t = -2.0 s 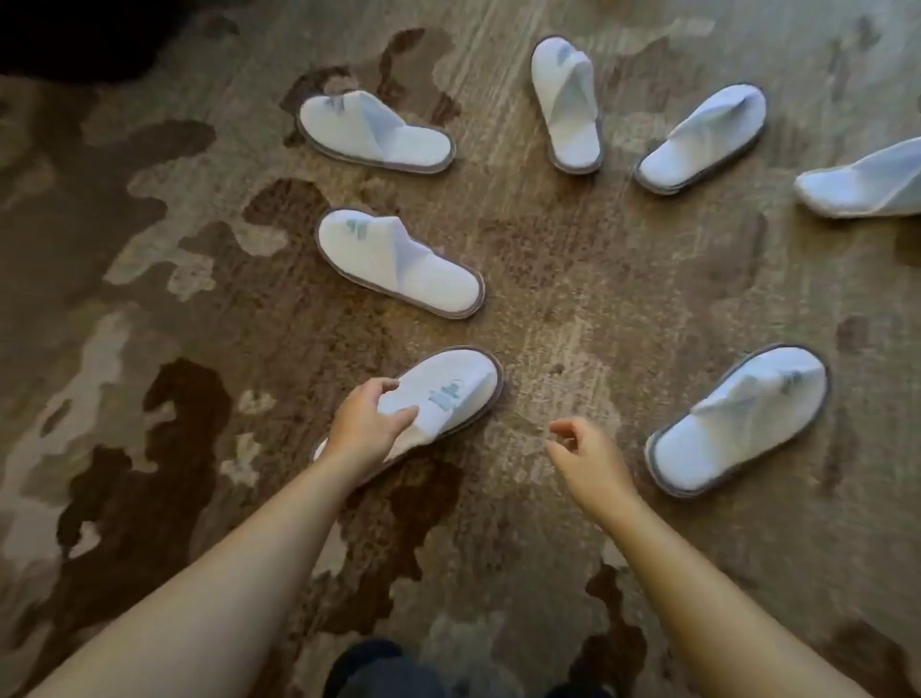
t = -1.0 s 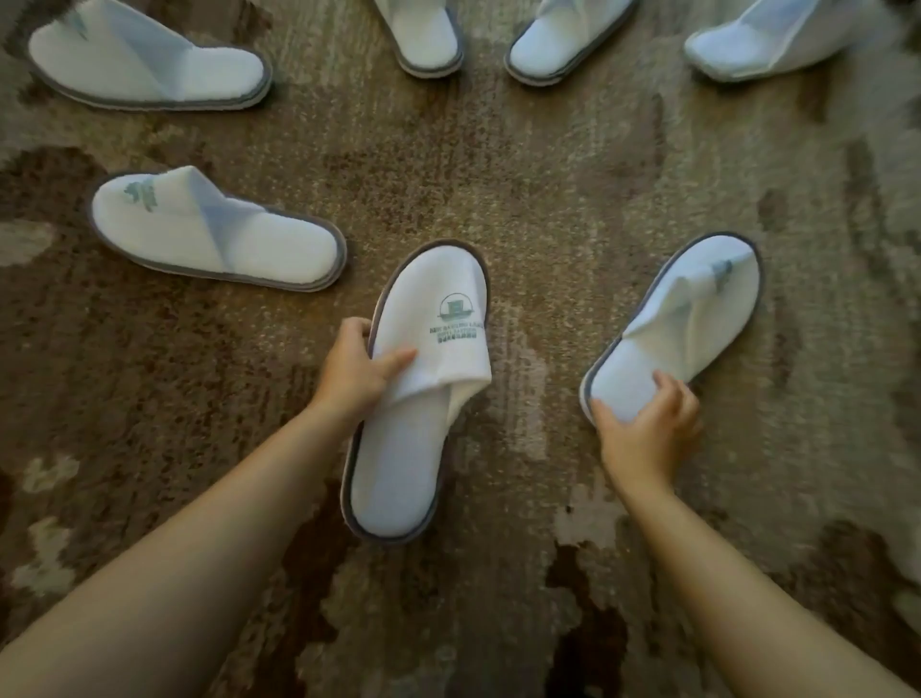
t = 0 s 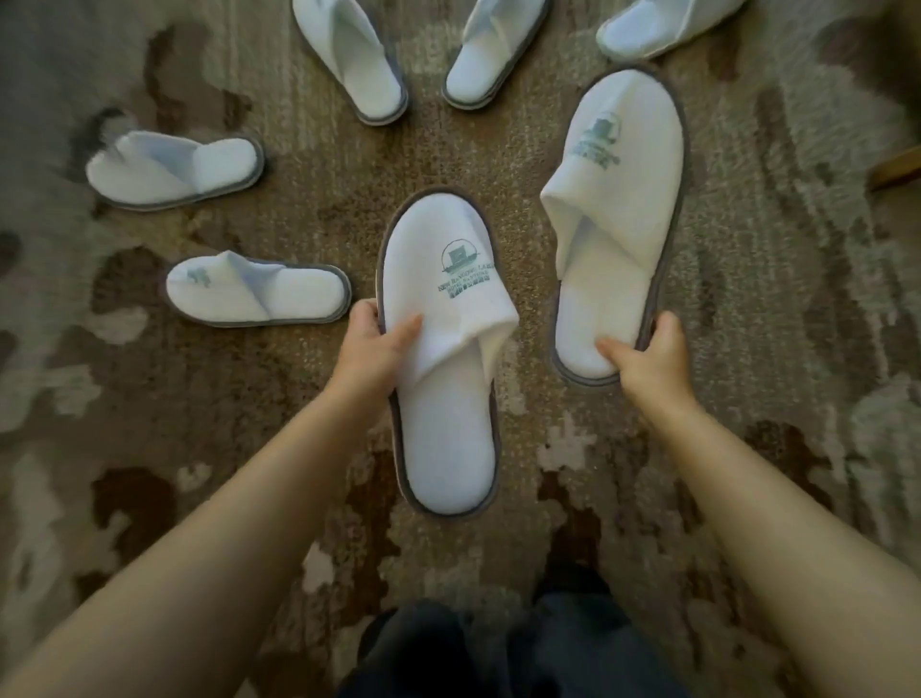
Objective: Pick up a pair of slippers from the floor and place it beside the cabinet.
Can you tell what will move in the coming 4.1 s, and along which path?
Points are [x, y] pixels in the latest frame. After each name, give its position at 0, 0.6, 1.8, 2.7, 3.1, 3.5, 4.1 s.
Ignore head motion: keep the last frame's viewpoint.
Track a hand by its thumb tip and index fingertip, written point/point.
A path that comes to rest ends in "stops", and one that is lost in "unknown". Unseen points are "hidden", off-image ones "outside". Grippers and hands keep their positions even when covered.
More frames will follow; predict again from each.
white slipper with gray trim: [443, 353] hidden hidden hidden outside outside outside
white slipper with gray trim: [616, 223] hidden hidden hidden outside outside outside

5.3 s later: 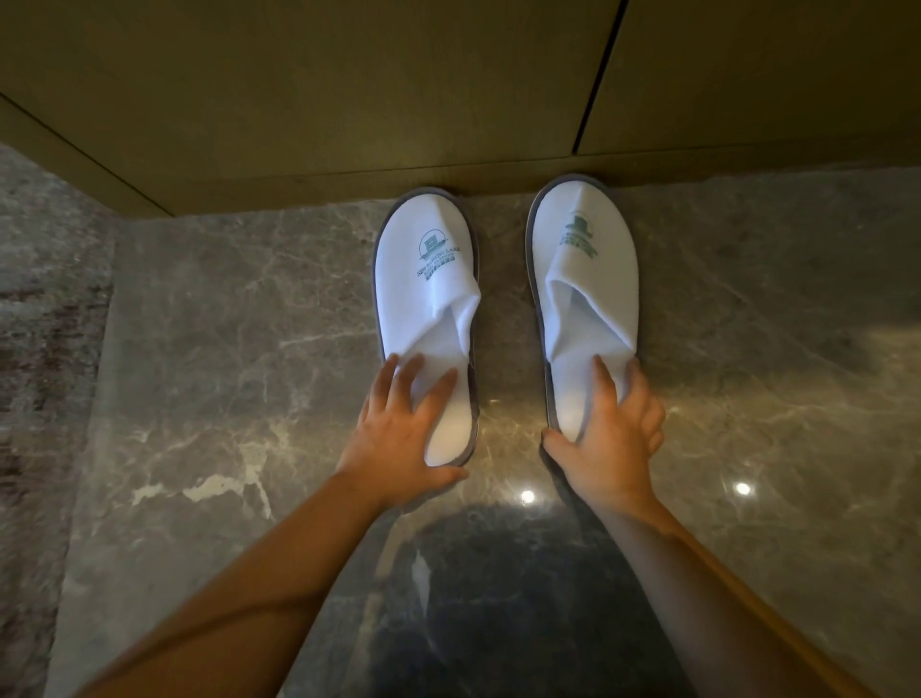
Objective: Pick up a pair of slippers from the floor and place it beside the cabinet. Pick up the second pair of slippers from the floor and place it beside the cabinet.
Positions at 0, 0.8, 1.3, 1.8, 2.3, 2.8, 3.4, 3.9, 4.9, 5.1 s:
white slipper with gray trim: [429, 325] [430, 370] stops
white slipper with gray trim: [586, 314] [576, 334] stops
left hand: [466, 468]/[447, 364] [416, 503]/[400, 413] unknown
right hand: [543, 427]/[591, 355] [611, 436]/[637, 372] unknown

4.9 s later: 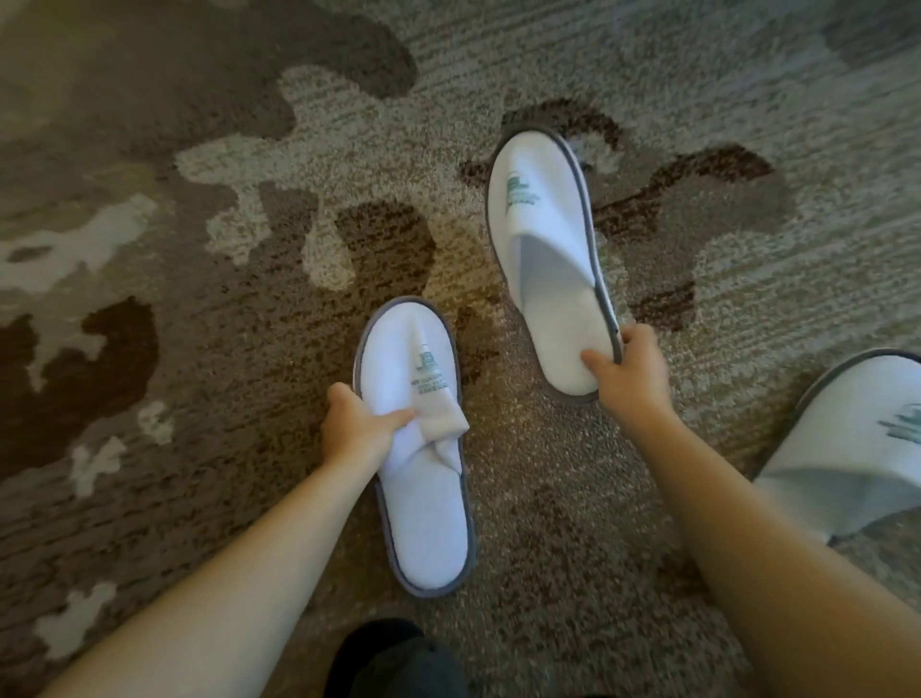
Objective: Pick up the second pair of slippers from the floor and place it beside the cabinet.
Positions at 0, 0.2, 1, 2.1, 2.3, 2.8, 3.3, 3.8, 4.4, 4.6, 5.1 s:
white slipper with gray trim: [416, 443] [391, 384] hidden hidden hidden hidden hidden outside outside outside outside
white slipper with gray trim: [551, 262] [567, 221] hidden hidden hidden hidden hidden outside outside stops
left hand: [413, 405]/[362, 396] [381, 354]/[331, 331] unknown
right hand: [589, 345]/[609, 335] [641, 347]/[674, 332] unknown

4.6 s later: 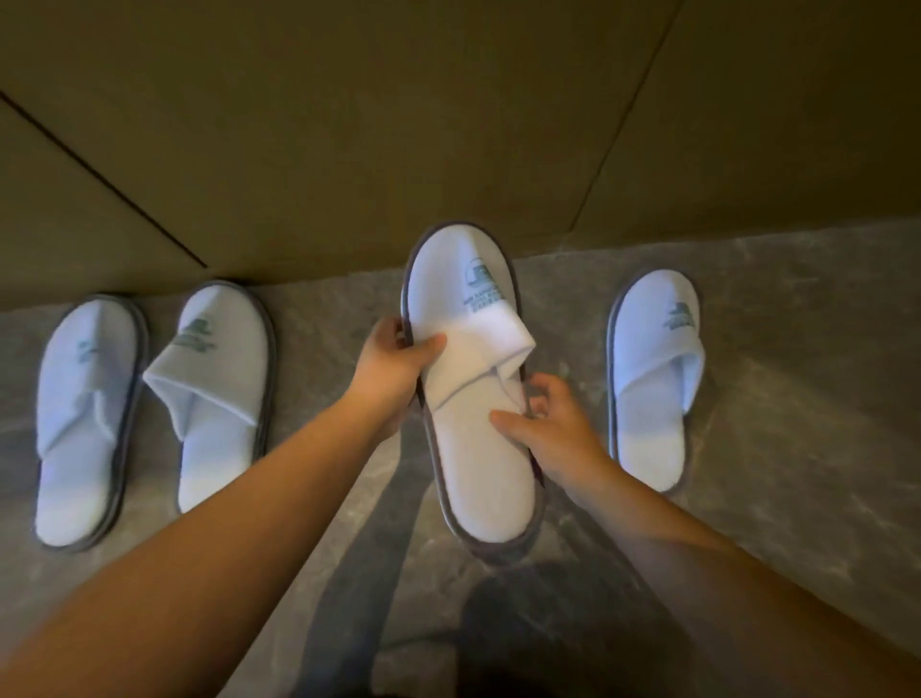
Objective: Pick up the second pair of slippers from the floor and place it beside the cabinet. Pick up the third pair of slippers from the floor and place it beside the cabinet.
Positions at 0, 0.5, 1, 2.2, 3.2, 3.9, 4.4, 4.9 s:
white slipper with gray trim: [472, 384] [365, 382] [364, 380] [372, 377] [363, 398] stops
left hand: [447, 337]/[431, 323] [267, 440]/[209, 389] [275, 479]/[196, 424] [286, 475]/[212, 422] unknown
right hand: [486, 411]/[512, 378] [368, 403]/[397, 378] [330, 472]/[387, 400] [341, 470]/[391, 403] unknown

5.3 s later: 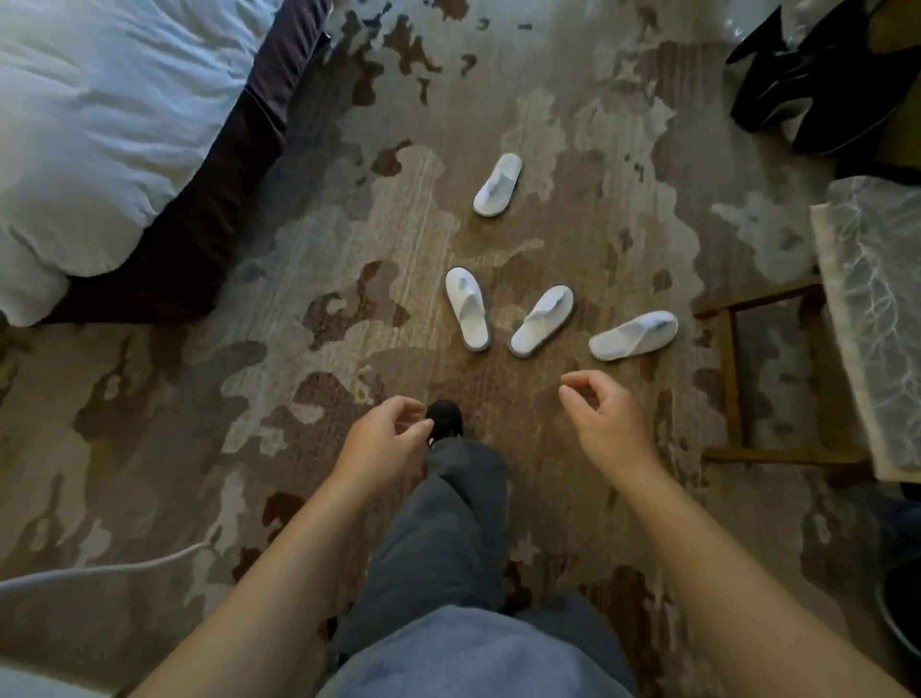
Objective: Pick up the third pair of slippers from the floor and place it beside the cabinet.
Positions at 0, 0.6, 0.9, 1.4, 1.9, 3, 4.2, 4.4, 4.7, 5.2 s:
white slipper with gray trim: [468, 308] [468, 308] [468, 306] [469, 303] [505, 240] outside hidden hidden hidden hidden
white slipper with gray trim: [541, 319] [541, 319] [540, 317] [542, 313] [574, 244] outside hidden hidden hidden hidden
left hand: [430, 415]/[428, 402] [477, 297]/[464, 288] [478, 326]/[461, 320] [481, 332]/[463, 327] [499, 257]/[490, 252] [916, 605]/outside unknown
right hand: [560, 384]/[556, 370] [524, 322]/[534, 317] [519, 341]/[544, 341] [521, 338]/[541, 339] [558, 280]/[573, 275] outside unknown

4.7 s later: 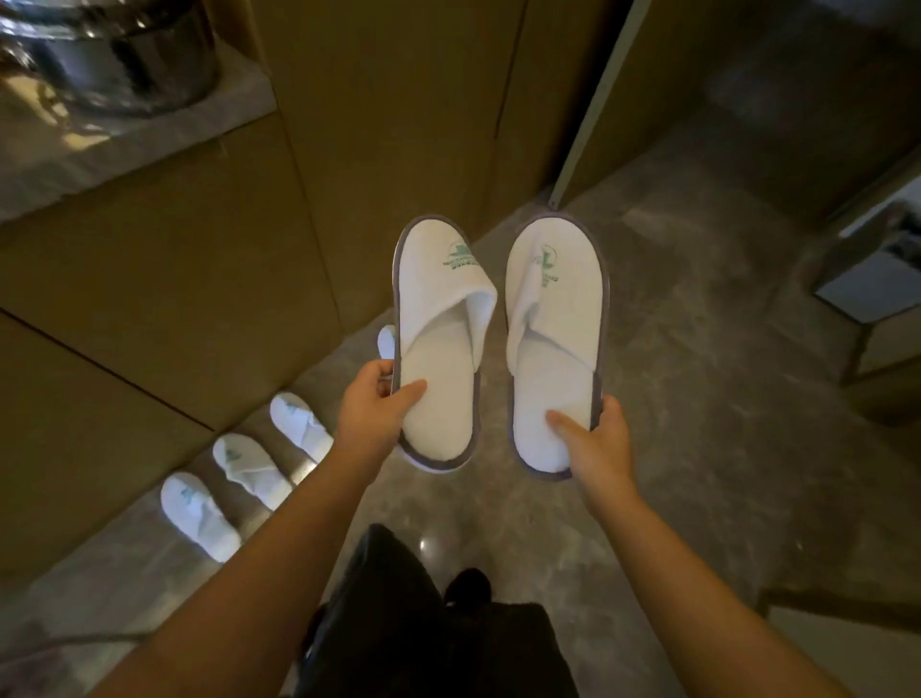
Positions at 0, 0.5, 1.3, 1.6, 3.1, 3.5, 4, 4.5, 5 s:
white slipper with gray trim: [387, 343] [387, 343] [387, 343] [387, 343] [353, 394] stops
white slipper with gray trim: [439, 341] [445, 283] [431, 332] [429, 331] [402, 362] stops
white slipper with gray trim: [555, 345] [513, 213] [458, 299] [458, 300] [373, 370] stops
left hand: [422, 376]/[408, 368] [446, 285]/[435, 280] [436, 343]/[429, 342] [434, 339]/[423, 340] [342, 443]/[303, 441] [345, 441]/[306, 438] [345, 442]/[306, 439] [357, 425]/[321, 419] [390, 418]/[367, 398]
right hand: [547, 408]/[571, 390] [521, 277]/[532, 272] [467, 326]/[472, 322] [465, 324]/[470, 319] [368, 422]/[371, 390] [367, 429]/[365, 395] [364, 429]/[366, 397] [373, 412]/[377, 386] [403, 398]/[409, 368]

